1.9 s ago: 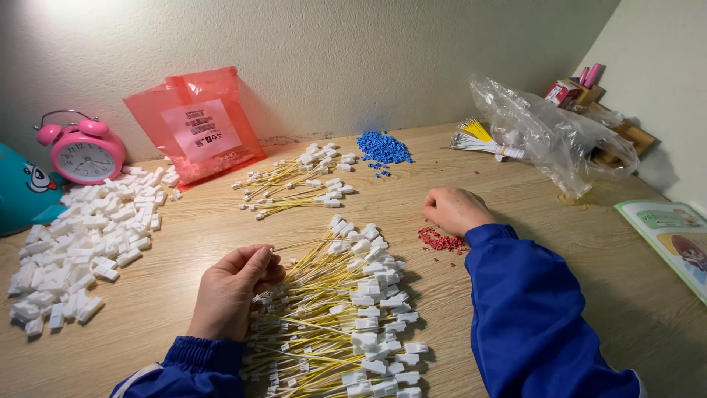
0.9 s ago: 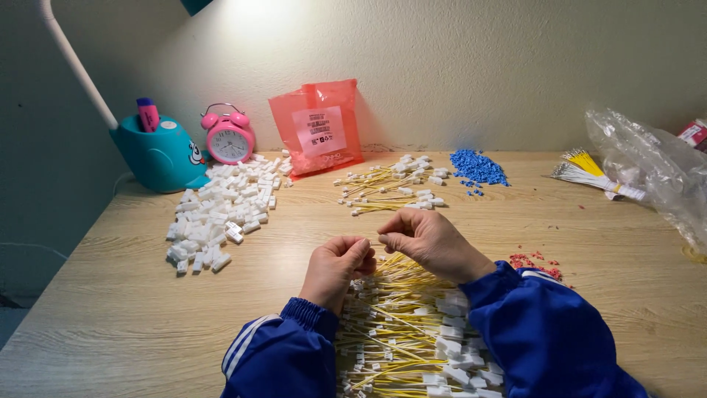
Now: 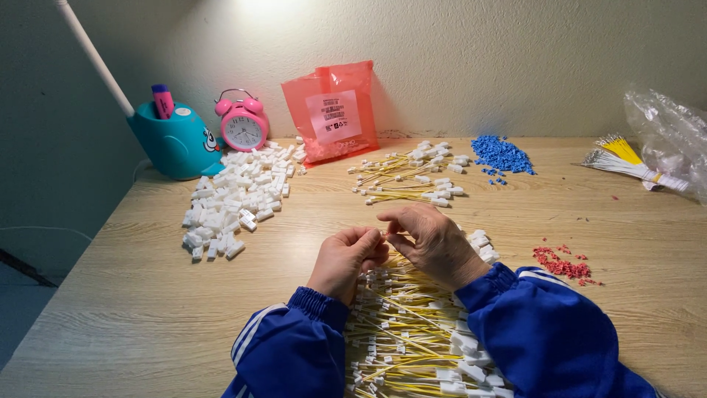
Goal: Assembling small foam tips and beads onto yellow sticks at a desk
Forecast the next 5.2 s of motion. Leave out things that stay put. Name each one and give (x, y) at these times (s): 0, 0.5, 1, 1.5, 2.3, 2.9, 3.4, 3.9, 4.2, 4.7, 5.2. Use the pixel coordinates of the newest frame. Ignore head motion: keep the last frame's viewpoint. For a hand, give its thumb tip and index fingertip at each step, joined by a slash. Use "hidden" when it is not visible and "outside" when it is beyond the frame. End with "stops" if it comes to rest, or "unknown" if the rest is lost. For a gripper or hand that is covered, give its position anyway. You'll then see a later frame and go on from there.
yellow wire with white connectors: (386, 237) (385, 237) (384, 236) (383, 238) (384, 238) (387, 236) (401, 238) (400, 193) stops
left hand: (379, 231)/(380, 235) (377, 231)/(380, 236) (375, 232)/(380, 237) (377, 230)/(380, 237) (379, 231)/(381, 237) (380, 233)/(382, 235) (381, 233)/(381, 235) (378, 236)/(376, 226) (371, 227)/(371, 220) (375, 229)/(376, 222) (376, 233)/(378, 226)
right hand: (388, 236)/(375, 217) (385, 236)/(374, 216) (382, 236)/(372, 226) (381, 233)/(379, 230) (380, 236)/(381, 241) (392, 236)/(383, 231) (410, 229)/(398, 236) (414, 196)/(417, 198) (425, 187)/(429, 189) (442, 231)/(447, 234) (444, 225)/(449, 226)

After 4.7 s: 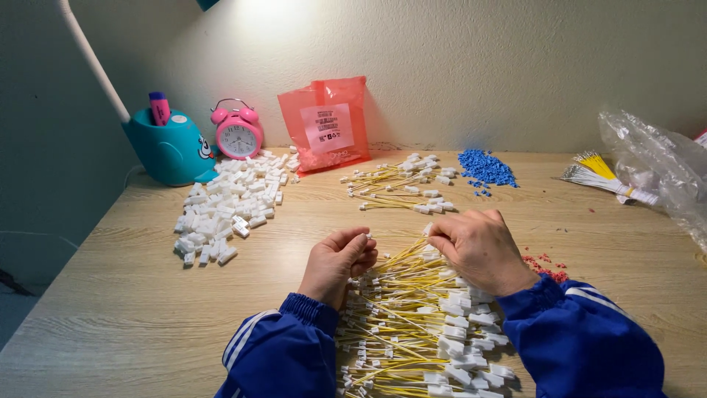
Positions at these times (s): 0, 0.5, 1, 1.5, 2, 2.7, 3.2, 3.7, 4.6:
yellow wire with white connectors: (400, 233) (401, 231) (393, 236) (392, 236) (394, 237) (397, 239) (385, 242) (381, 244) (376, 243)
left hand: (365, 237)/(366, 230) (366, 240)/(368, 234) (359, 238)/(364, 247) (357, 237)/(361, 245) (361, 238)/(365, 246) (369, 241)/(370, 241) (373, 242)/(372, 242) (371, 239)/(363, 231) (368, 240)/(361, 234)
right hand: (429, 238)/(434, 241) (431, 232)/(435, 234) (465, 216)/(465, 215) (529, 244)/(530, 245) (528, 240)/(527, 248) (452, 227)/(448, 223) (395, 238)/(385, 232) (386, 244)/(368, 223) (381, 243)/(365, 221)

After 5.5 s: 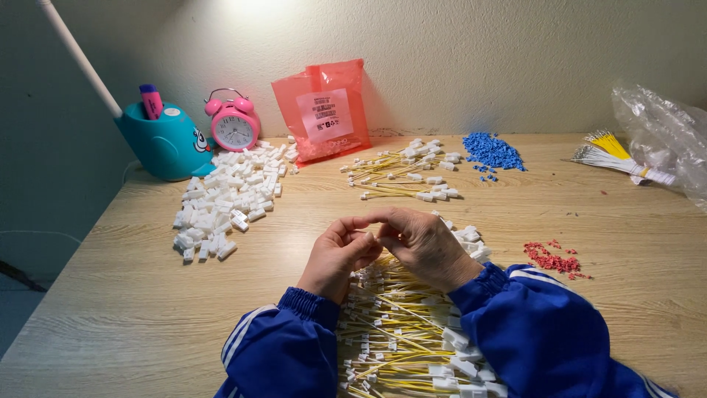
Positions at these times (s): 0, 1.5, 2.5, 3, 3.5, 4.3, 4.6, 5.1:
yellow wire with white connectors: (377, 234) (376, 238) (376, 238) (377, 240) (378, 242) (375, 240) (402, 194) (398, 188)
right hand: (380, 240)/(361, 220) (377, 238)/(373, 237) (373, 239)/(373, 238) (373, 236)/(372, 237) (373, 239)/(375, 242) (378, 248)/(376, 247) (416, 197)/(413, 202) (412, 197)/(418, 198)

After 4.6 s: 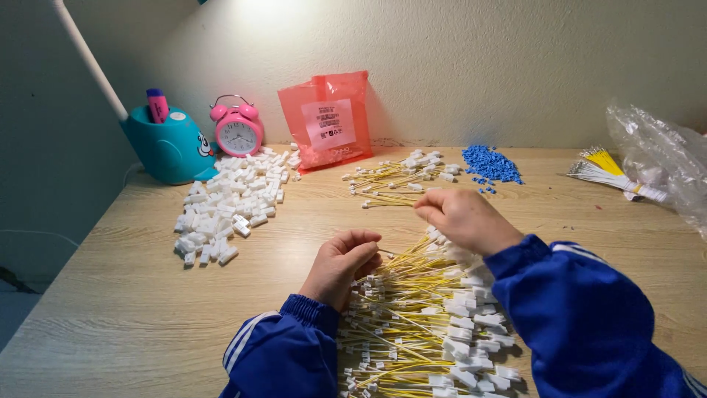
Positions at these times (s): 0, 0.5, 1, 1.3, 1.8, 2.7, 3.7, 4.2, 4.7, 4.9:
yellow wire with white connectors: hidden hidden (395, 223) (401, 232) (396, 241) (396, 241) (400, 242) (388, 239) (376, 236) (371, 235)
left hand: (378, 245)/(377, 237) (376, 244)/(376, 234) (357, 225)/(358, 220) (360, 229)/(364, 224) (360, 231)/(361, 231) (361, 233)/(362, 236) (368, 234)/(367, 237) unknown
right hand: (420, 207)/(417, 212) (415, 207)/(420, 208) (433, 228)/(436, 227) (439, 236)/(440, 238) (536, 222)/(538, 219) (525, 255)/(524, 252) (484, 223)/(477, 217) unknown

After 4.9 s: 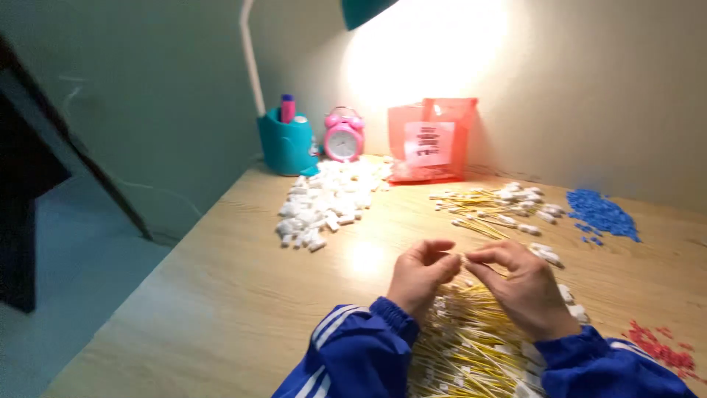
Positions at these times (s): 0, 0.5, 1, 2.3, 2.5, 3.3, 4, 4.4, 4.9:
yellow wire with white connectors: (465, 260) (482, 268) (479, 270) (476, 275) (478, 277) (484, 284) (507, 240) stops
left hand: (457, 256)/(451, 245) (475, 264)/(464, 250) (472, 265)/(460, 245) (473, 272)/(462, 242) (474, 275)/(463, 241) (479, 285)/(473, 243) (476, 276)/(478, 260) (467, 264)/(462, 247) (469, 264)/(467, 260)
right hand: (467, 266)/(467, 259) (479, 271)/(478, 263) (479, 270)/(482, 270) (480, 280)/(477, 276) (485, 284)/(481, 279) (492, 291)/(490, 297) (533, 251)/(535, 258) (540, 245)/(546, 250) (537, 294)/(540, 294)

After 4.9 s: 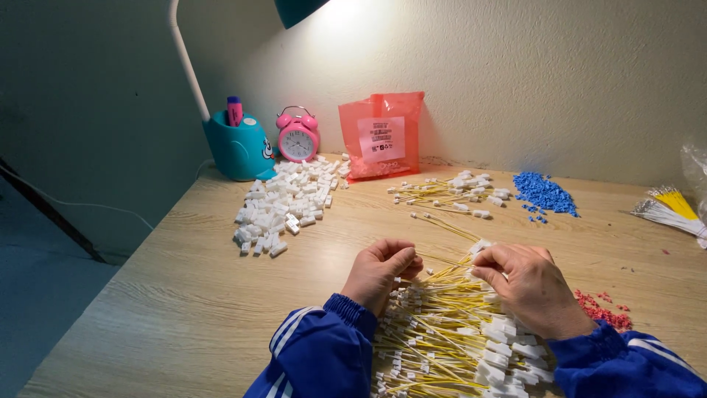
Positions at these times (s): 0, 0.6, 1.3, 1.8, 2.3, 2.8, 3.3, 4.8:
yellow wire with white connectors: (444, 260) (437, 265) (441, 265) (443, 266) (434, 262) (426, 262) (425, 257) (423, 266)
left hand: (412, 250)/(411, 246) (409, 258)/(406, 251) (409, 258)/(407, 251) (411, 258)/(409, 252) (417, 258)/(413, 251) (420, 258)/(412, 248) (418, 259)/(415, 247) (419, 265)/(411, 241)
right hand: (474, 271)/(477, 270) (597, 279)/(594, 279) (580, 320)/(594, 329) (582, 309)/(580, 305) (451, 264)/(446, 256) (423, 260)/(422, 255) (426, 260)/(424, 256) (429, 274)/(426, 268)

